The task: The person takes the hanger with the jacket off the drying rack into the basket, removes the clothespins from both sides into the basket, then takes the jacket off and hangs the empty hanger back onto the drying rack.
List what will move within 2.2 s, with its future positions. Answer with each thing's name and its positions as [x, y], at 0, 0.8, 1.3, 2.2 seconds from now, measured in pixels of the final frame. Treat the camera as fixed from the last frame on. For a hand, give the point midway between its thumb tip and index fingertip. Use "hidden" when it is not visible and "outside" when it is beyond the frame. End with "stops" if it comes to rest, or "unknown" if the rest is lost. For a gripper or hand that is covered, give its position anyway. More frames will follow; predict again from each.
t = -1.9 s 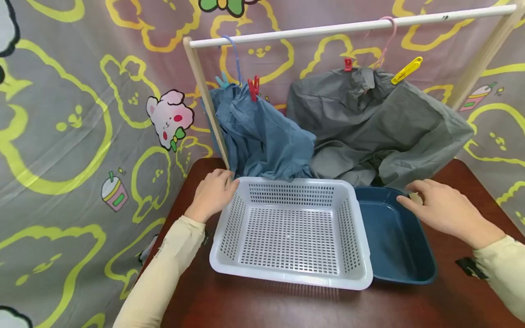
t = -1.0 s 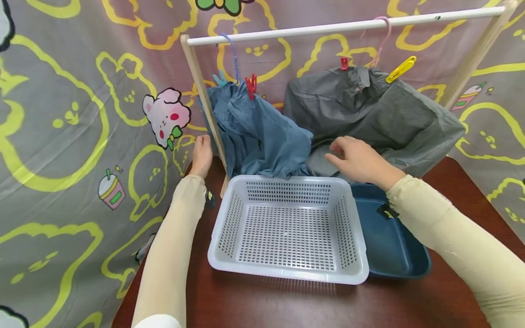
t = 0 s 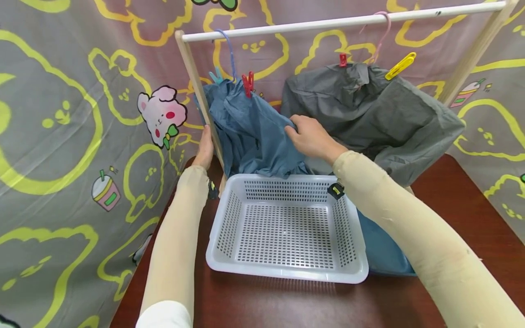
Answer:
blue jacket: [255, 133] [255, 132] [256, 131] [277, 119]
blue wire hanger: [235, 82] [238, 81] [241, 81] [267, 58]
red clothespin: [248, 84] [251, 84] [253, 82] [285, 57]
teal clothespin: [216, 77] [220, 76] [222, 75] [243, 52]
right hand: [288, 128] [286, 125] [286, 121] [322, 103]

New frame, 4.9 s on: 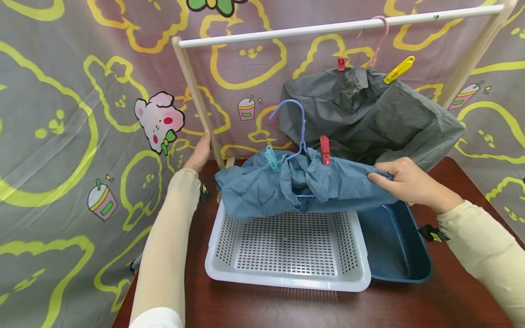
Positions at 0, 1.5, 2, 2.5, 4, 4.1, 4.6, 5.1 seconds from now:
blue wire hanger: [302, 153] [293, 152] [289, 154] stops
red clothespin: [325, 150] [315, 149] [310, 153] [310, 154] [311, 159] [310, 159] [311, 159] [315, 155]
teal clothespin: [272, 158] [262, 156] [258, 159] [257, 158] stops
left hand: [210, 133] [240, 180] [236, 181] [236, 182] [233, 181] [233, 181] [237, 180] [238, 177]
right hand: [379, 180] [366, 180] [360, 182] [334, 164] [309, 150] [310, 150] [312, 148] [317, 144]

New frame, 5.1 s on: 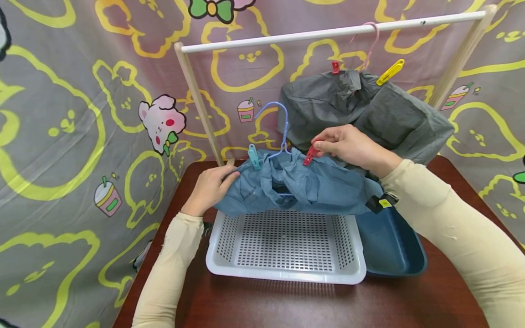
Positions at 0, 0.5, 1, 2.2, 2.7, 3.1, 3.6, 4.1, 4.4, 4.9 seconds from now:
red clothespin: [311, 154] [313, 149] [338, 147] [380, 187] [372, 206] [366, 210] [362, 216] stops
right hand: [313, 143] [318, 137] [342, 135] [377, 186] [368, 200] [364, 202] [359, 210] [360, 211] [359, 209] [370, 190]

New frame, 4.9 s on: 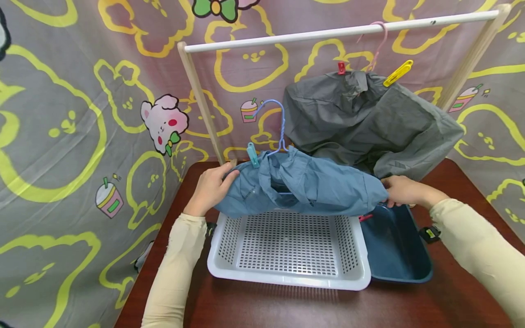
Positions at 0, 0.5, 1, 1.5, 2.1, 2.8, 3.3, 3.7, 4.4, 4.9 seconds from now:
blue wire hanger: [282, 149] [284, 150] [286, 149] [289, 126] [290, 132] [290, 126] [290, 121] [284, 149] stops
teal clothespin: [253, 155] [255, 154] [257, 154] [259, 154] [258, 153] [260, 158] [266, 156] [285, 154] [374, 159] [384, 198]
right hand: [375, 194] [376, 157] [320, 151] [263, 149] [251, 153] [253, 155] [260, 148] [286, 142] [377, 146] [383, 185]

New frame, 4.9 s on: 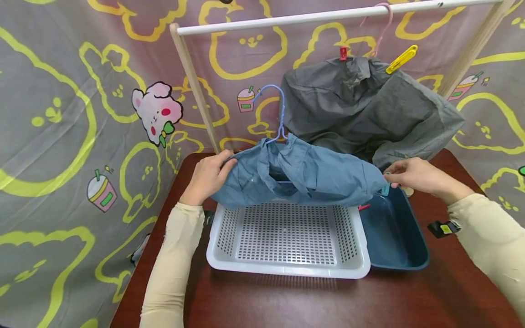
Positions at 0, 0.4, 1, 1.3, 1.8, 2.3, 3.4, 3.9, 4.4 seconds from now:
teal clothespin: [386, 189] [377, 208] [376, 216] [372, 216] stops
right hand: [383, 175] [375, 201] [373, 207] [372, 209] [372, 206] [380, 164] [353, 165] [349, 166] [352, 158]

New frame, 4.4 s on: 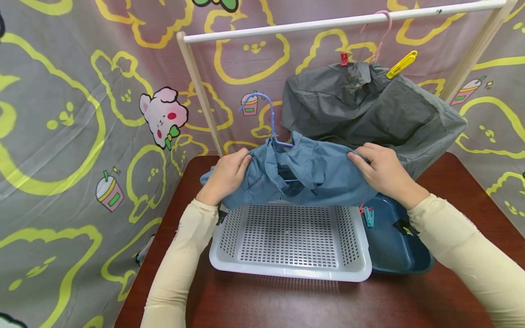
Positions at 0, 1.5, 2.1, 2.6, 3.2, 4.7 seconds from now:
blue jacket: [295, 174] [292, 175] [289, 173] [289, 173] [287, 173] [283, 172]
left hand: [247, 162] [246, 161] [238, 158] [241, 159] [242, 159] [234, 155]
right hand: [352, 161] [327, 156] [353, 155] [343, 149] [344, 161] [354, 163]

